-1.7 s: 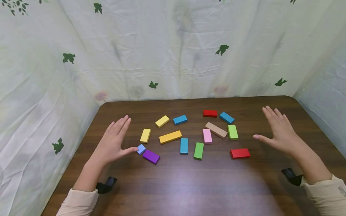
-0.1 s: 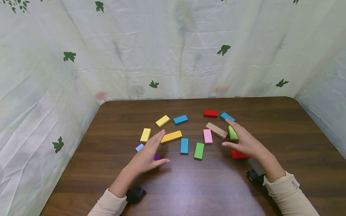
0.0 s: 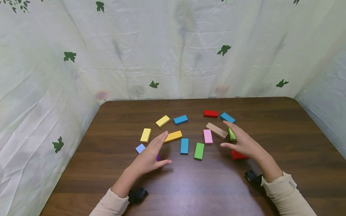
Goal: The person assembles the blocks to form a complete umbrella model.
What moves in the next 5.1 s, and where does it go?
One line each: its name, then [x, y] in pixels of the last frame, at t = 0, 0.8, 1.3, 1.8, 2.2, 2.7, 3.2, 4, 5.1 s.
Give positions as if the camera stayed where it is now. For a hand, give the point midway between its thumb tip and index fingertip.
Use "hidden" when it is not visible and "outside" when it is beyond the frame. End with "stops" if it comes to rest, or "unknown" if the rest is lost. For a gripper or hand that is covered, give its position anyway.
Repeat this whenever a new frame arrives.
green rectangular block: [200, 151] [200, 151] [200, 151] [200, 151] [199, 151] [200, 154] [200, 156] [201, 162] [201, 165]
pink rectangular block: [208, 137] [208, 137] [208, 137] [208, 137] [208, 136] [207, 138] [207, 139] [205, 141] [200, 145]
left hand: [165, 148] [179, 147] [186, 147] [193, 147] [194, 149] [194, 152] [194, 155] [196, 162] [195, 162]
right hand: [217, 133] [209, 136] [205, 136] [204, 136] [204, 136] [202, 138] [202, 139] [200, 141] [196, 144]

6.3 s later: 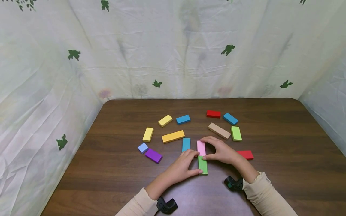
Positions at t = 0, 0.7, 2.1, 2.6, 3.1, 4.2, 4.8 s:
green rectangular block: [203, 165] [203, 166] [203, 172] stops
left hand: [196, 162] [196, 162] [197, 168] [197, 169] [194, 163] [181, 146] [181, 144]
right hand: [196, 149] [196, 151] [196, 158] [197, 164] unknown

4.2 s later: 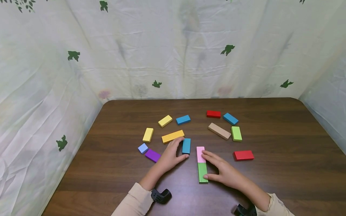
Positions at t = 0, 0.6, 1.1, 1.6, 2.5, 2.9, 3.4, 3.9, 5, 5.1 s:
blue rectangular block: [187, 146] [186, 146] [188, 142] [189, 141] [192, 139] [195, 138] [198, 139] stops
left hand: [182, 146] [181, 145] [183, 142] [184, 140] [186, 137] [189, 136] [192, 137] [192, 138] unknown

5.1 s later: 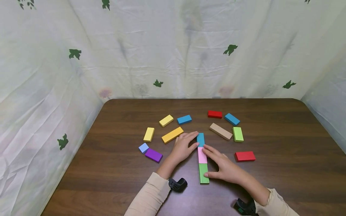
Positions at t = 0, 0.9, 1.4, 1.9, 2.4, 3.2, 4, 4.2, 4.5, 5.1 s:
left hand: [194, 138] [194, 139] [194, 139] [194, 139] [188, 134] [174, 128] [172, 132] stops

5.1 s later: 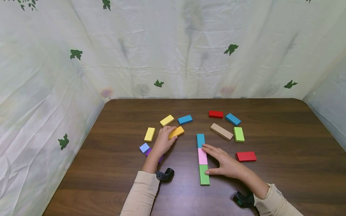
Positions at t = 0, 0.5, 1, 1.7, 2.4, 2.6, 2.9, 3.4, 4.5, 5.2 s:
long orange-yellow block: [174, 134] [175, 132] [178, 129] [183, 127] [187, 129] [187, 129] [188, 130] stops
left hand: [172, 132] [174, 130] [176, 128] [182, 127] [185, 127] [185, 128] [186, 129] stops

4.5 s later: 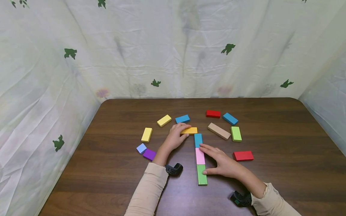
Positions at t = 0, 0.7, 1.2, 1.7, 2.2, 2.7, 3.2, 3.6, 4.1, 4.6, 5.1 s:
left hand: [185, 130] [185, 130] [185, 130] [186, 131] [187, 132] [187, 133] [188, 135] [189, 138] stops

